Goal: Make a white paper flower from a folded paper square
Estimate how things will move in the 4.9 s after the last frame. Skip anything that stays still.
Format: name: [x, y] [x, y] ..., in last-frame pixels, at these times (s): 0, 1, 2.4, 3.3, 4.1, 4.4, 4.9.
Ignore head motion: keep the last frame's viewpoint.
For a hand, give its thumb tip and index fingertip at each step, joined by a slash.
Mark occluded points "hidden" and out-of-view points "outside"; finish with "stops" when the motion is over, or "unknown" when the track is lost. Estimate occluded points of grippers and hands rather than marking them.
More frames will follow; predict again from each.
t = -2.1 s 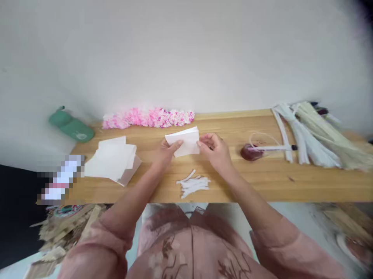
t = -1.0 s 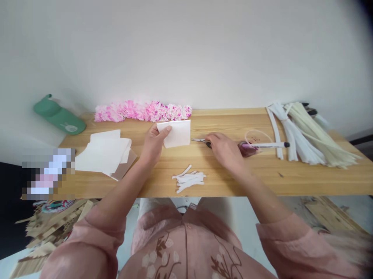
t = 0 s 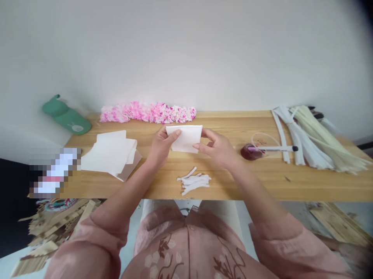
folded white paper square: [185, 139] [178, 133] [189, 142] [184, 147] [185, 145] [181, 146] [180, 146]
left hand: [181, 130]/[178, 130] [175, 132]/[174, 128] [184, 144]/[181, 138] [180, 146]/[178, 136] [184, 147]/[182, 142] [178, 141]/[174, 139] [176, 139]/[173, 138]
right hand: [194, 144]/[193, 131] [200, 145]/[200, 142] [214, 149]/[211, 149] [208, 153]/[207, 154] [195, 140]/[193, 132] [192, 138]/[193, 137] [190, 143]/[190, 135]

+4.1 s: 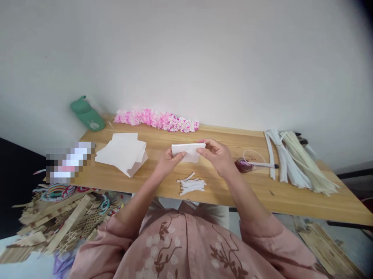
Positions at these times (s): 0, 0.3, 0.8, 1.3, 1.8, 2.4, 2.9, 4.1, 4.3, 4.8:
folded white paper square: [188, 152] [185, 152] [184, 152] [192, 144] [191, 146] [190, 155] stops
left hand: [187, 153]/[185, 149] [183, 148]/[180, 146] [181, 146]/[178, 145] [185, 153]/[183, 152] [189, 138]/[187, 136] [181, 165]/[182, 168] [181, 166]/[181, 168] [181, 168]/[181, 168] [183, 170]/[182, 171] [180, 166]/[179, 172]
right hand: [197, 149]/[196, 142] [195, 147]/[195, 146] [192, 151]/[192, 144] [199, 139]/[198, 137] [196, 140]/[197, 140] [198, 165]/[195, 166] [199, 170]/[196, 169] [203, 171]/[201, 171] stops

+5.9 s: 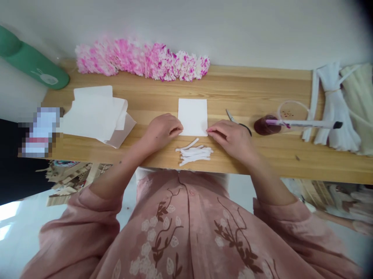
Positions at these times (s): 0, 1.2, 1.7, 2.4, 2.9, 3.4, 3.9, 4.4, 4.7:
left hand: [180, 128]/[180, 134] [185, 128]/[183, 132] [185, 130]/[183, 132] [183, 128]/[184, 131] [184, 128]/[184, 130] [184, 127]/[184, 129] stops
right hand: [210, 132]/[207, 133] [210, 131]/[208, 134] [211, 130]/[208, 134] [210, 129]/[208, 130] [215, 127]/[208, 126] [214, 123]/[208, 121] [209, 128]/[205, 121] stops

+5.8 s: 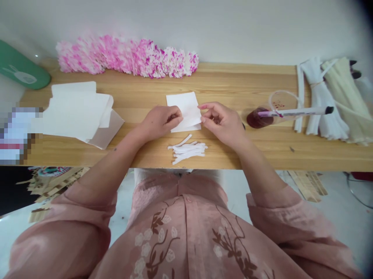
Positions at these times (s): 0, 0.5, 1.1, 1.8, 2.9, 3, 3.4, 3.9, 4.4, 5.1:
right hand: [202, 118]/[198, 109] [205, 118]/[203, 116] [205, 125]/[201, 128] [211, 121]/[206, 119] [204, 126]/[202, 129] [204, 125]/[202, 127] [204, 125]/[202, 127] [204, 119]/[202, 122] [204, 125]/[204, 128] [206, 113]/[202, 115]

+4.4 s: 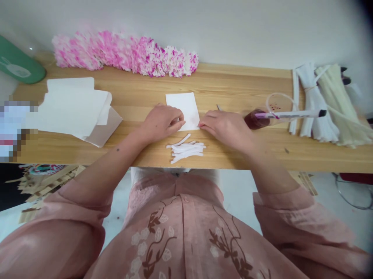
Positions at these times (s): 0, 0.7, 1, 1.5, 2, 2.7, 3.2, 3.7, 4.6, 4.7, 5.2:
folded white paper square: [183, 112] [183, 111] [182, 112] [182, 111] [181, 109] [183, 111] [184, 113] [184, 113] [212, 32] [211, 51] [183, 101]
left hand: [183, 122]/[180, 124] [180, 123]/[179, 124] [179, 120]/[178, 121] [179, 120]/[178, 121] [184, 130]/[181, 121] [182, 120]/[182, 113] [141, 73]/[147, 69] [164, 91]/[166, 74] [196, 17]/[195, 31] [190, 42]/[190, 57] [172, 111]/[174, 116]
right hand: [203, 125]/[203, 128] [205, 113]/[201, 115] [202, 126]/[202, 129] [201, 121]/[203, 124] [200, 115]/[200, 119] [200, 125]/[193, 124] [223, 74]/[209, 72] [197, 95]/[193, 89] [223, 17]/[210, 26] [215, 52]/[204, 56] [192, 117]/[188, 119]

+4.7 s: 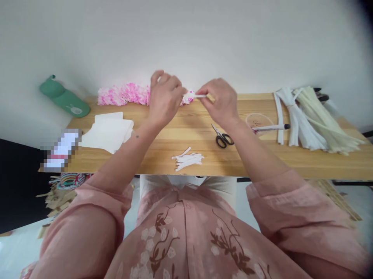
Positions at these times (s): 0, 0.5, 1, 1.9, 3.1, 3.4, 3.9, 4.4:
folded white paper square: [195, 96] [183, 123] [183, 122] [183, 122] [183, 122] [181, 122] [188, 126] [185, 137]
left hand: [183, 92]/[185, 98] [176, 131]/[178, 134] [176, 133]/[175, 137] [173, 131]/[171, 136] [172, 133]/[171, 137] [171, 132]/[171, 135] [169, 110]/[174, 109] [175, 124]/[177, 128]
right hand: [199, 95]/[194, 96] [191, 134]/[188, 136] [192, 133]/[191, 136] [193, 132]/[196, 135] [194, 133]/[195, 137] [193, 133]/[194, 135] [205, 110]/[205, 116] [194, 124]/[192, 126]

